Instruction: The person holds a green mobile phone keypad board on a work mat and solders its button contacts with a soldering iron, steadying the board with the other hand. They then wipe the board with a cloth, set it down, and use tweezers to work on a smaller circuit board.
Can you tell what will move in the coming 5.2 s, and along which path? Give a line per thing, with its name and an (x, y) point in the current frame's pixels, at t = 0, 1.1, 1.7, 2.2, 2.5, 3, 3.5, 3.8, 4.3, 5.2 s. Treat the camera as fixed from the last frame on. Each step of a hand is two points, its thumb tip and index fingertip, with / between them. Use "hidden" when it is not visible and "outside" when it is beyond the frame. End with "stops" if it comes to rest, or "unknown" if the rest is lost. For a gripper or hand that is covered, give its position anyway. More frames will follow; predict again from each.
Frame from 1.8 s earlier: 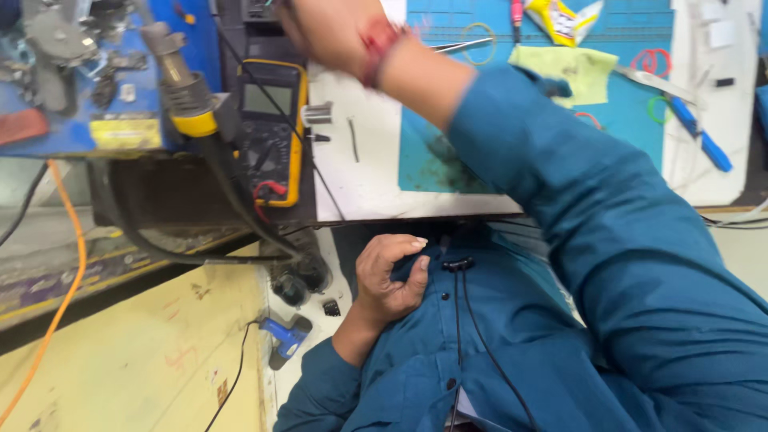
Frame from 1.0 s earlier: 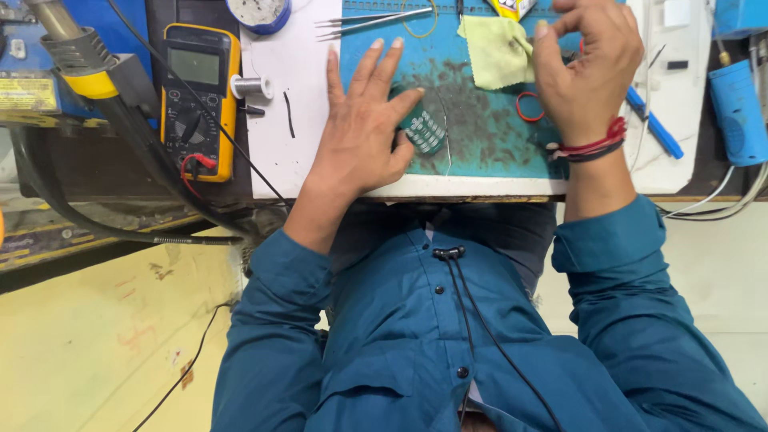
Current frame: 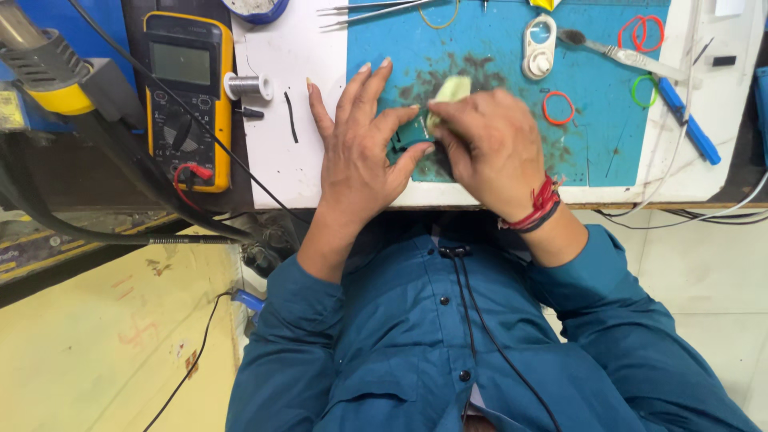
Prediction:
green phone keypad board: (414, 130) (431, 128) (418, 130) (418, 127) (431, 125) (429, 124) (423, 127) (425, 127) (417, 128) (430, 127)
pale yellow cloth: (450, 103) (476, 88) (440, 115) (439, 118) (503, 97) (483, 101) (457, 113) (454, 112) (442, 117) (495, 104)
right hand: (437, 129)/(433, 111) (455, 108)/(465, 108) (443, 132)/(448, 128) (442, 136)/(449, 135) (510, 96)/(519, 98) (480, 118)/(487, 114) (451, 138)/(452, 131) (448, 142)/(446, 133) (441, 144)/(442, 138) (499, 118)/(505, 117)

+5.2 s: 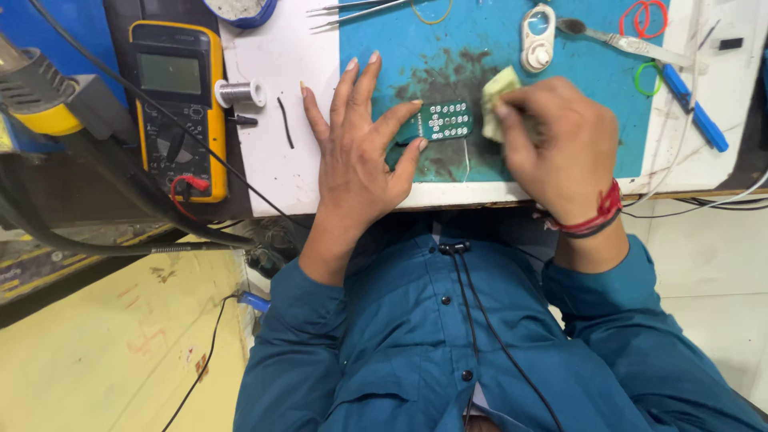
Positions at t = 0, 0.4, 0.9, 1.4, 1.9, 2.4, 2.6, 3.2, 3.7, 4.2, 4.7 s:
pale yellow cloth: (499, 98) (456, 194) (447, 219) (436, 225) (475, 225) (451, 134) (449, 130) (451, 131) (452, 128) (451, 125) (468, 137)
left hand: (424, 146)/(418, 110) (438, 203)/(431, 146) (442, 220)/(442, 213) (438, 203)/(440, 201) (468, 225)/(468, 215) (432, 138)/(426, 96) stops
right hand: (501, 111)/(508, 109) (484, 193)/(475, 184) (469, 213)/(462, 180) (459, 224)/(447, 214) (485, 189)/(479, 184) (457, 147)/(447, 129) (463, 145)/(446, 129) (466, 147)/(449, 132) (464, 141)/(447, 129) (467, 144)/(455, 135) (484, 155)/(467, 140)

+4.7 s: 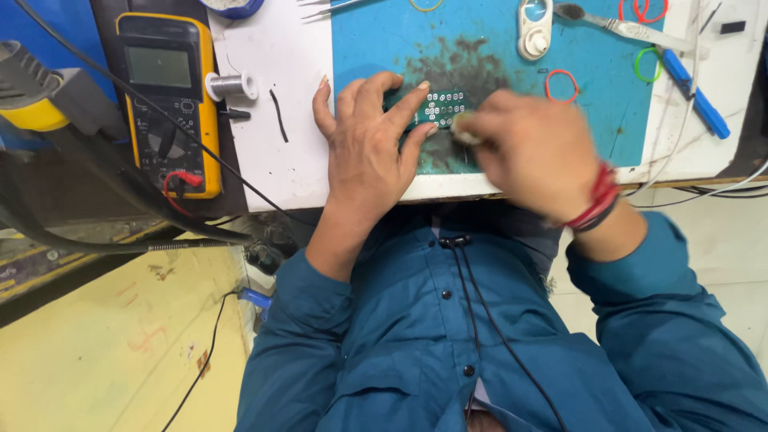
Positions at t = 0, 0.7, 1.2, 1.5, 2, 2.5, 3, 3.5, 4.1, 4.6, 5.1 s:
pale yellow cloth: (464, 128) (544, 53) hidden hidden hidden hidden hidden hidden hidden hidden hidden
metal tweezers: (344, 5) (344, 5) (419, 18) (465, 26) (543, 39) (530, 126) (522, 132) stops
right hand: (481, 147)/(464, 132) (569, 51)/(573, 41) unknown

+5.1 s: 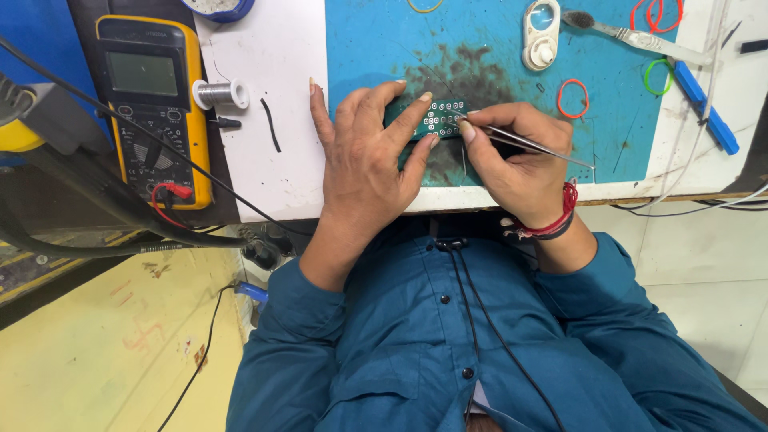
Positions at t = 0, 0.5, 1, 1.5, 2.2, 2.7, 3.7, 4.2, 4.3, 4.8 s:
green phone keypad board: (428, 119) (428, 118) (427, 119) (428, 119) (426, 109) stops
metal tweezers: (521, 142) (519, 142) (519, 142) (520, 143) (513, 143) (508, 148) (510, 153) (509, 153) (509, 147) (511, 165)
left hand: (435, 142)/(428, 99) (434, 141)/(427, 98) (435, 141)/(427, 98) (434, 142)/(426, 99) (414, 136)/(430, 97) (440, 153)/(428, 113) stops
right hand: (467, 125)/(473, 116) (466, 126)/(472, 117) (467, 127)/(473, 116) (466, 127)/(471, 116) (470, 123)/(475, 104) (460, 132)/(468, 121) (459, 134)/(465, 126) (459, 133)/(466, 121) (461, 130)/(470, 114) (469, 145)/(472, 134)

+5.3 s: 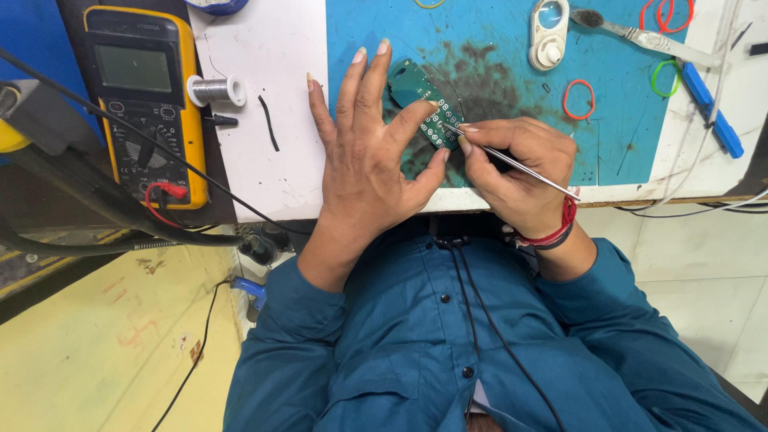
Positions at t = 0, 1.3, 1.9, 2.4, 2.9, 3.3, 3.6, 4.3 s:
right hand: (468, 146)/(469, 135) (469, 136)/(473, 124) (464, 131)/(473, 118) (462, 131)/(471, 118) (462, 133)/(474, 119) (463, 134)/(473, 121) (463, 138)/(472, 125) (464, 146)/(471, 130)

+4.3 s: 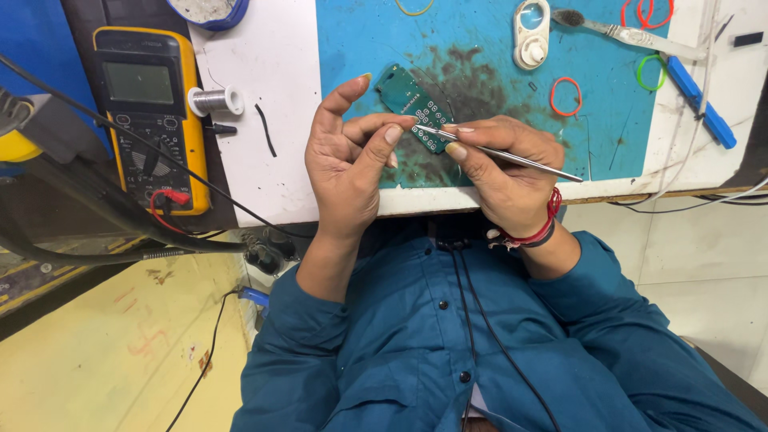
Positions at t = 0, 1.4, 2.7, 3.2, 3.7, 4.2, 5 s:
green phone keypad board: (413, 107) (413, 107) (417, 109) (416, 110) (415, 110) (415, 110) (422, 122)
metal tweezers: (499, 154) (503, 153) (511, 145) (509, 153) (506, 153) (506, 152) (516, 140)
left hand: (392, 128)/(364, 84) (394, 125)/(368, 93) (408, 133)/(383, 86) (439, 148)/(406, 75) (439, 148)/(408, 77) (435, 148)/(409, 76) (433, 155)/(415, 80)
right hand: (454, 149)/(459, 133) (465, 143)/(474, 130) (467, 134)/(473, 120) (462, 140)/(463, 133) (459, 142)/(460, 134) (460, 139)/(464, 130) (482, 126)/(490, 109)

